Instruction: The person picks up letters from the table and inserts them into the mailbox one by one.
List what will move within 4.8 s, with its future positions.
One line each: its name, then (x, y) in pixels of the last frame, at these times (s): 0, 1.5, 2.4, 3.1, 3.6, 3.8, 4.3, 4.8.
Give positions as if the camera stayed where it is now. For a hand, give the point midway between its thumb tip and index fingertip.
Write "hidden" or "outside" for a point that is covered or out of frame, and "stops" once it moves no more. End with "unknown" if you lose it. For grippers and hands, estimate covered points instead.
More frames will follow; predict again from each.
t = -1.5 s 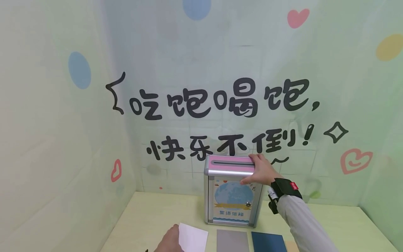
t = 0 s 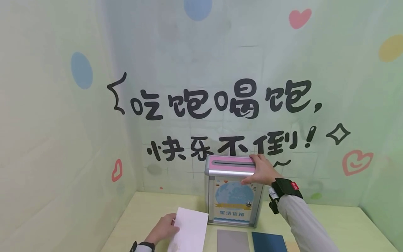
pale pink envelope with seal: (188, 234) (194, 224) (197, 210) (193, 197) (190, 189) (190, 186) (189, 174) (185, 167)
left hand: (176, 222) (179, 207) (179, 198) (175, 187) (172, 181) (171, 177) (169, 168) (166, 162)

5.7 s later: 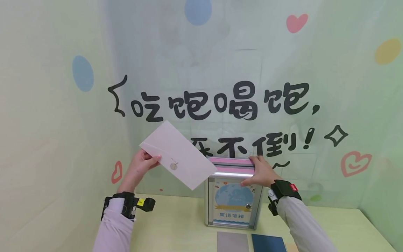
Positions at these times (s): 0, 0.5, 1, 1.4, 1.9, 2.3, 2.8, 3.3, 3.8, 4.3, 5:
pale pink envelope with seal: (179, 155) (174, 146) (171, 138) (174, 135) (182, 131) (189, 126) (201, 129) (208, 133) (211, 138) (219, 144) (226, 151)
left hand: (159, 151) (154, 144) (151, 137) (153, 133) (162, 131) (169, 129) (180, 131) (188, 133) (193, 134) (200, 136) (210, 141)

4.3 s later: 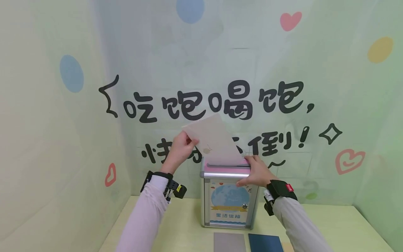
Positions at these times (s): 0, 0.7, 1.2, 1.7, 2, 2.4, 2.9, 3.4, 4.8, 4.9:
pale pink envelope with seal: (215, 144) (222, 151) (226, 155) (228, 157) (229, 157) hidden hidden hidden hidden hidden
left hand: (195, 137) (205, 142) (211, 148) (212, 153) (212, 155) (214, 153) (202, 157) (192, 165) (201, 213) (201, 214)

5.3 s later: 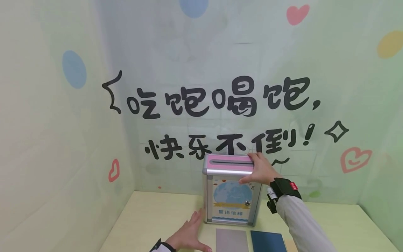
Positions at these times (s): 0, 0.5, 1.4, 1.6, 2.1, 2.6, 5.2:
left hand: (205, 224) (213, 233) (225, 242) (227, 244) (229, 251) outside unknown

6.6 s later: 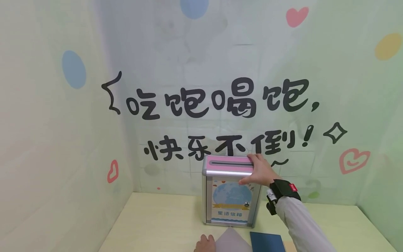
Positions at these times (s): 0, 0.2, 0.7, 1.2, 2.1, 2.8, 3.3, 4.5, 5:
gray envelope: hidden hidden hidden (227, 240) (232, 233) (220, 213) (209, 190) (194, 150) (192, 142)

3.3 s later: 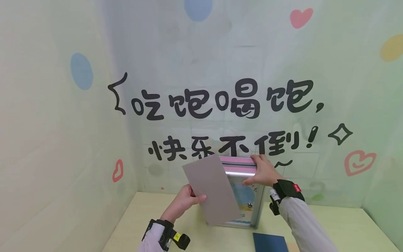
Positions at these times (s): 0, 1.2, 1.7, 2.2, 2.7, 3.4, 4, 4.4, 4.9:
gray envelope: (212, 190) (197, 150) (195, 142) (195, 134) (200, 131) (214, 131) (227, 138) (232, 145) (235, 151)
left hand: (203, 187) (190, 155) (189, 148) (190, 142) (195, 139) (207, 136) (216, 141) (220, 146) (222, 154)

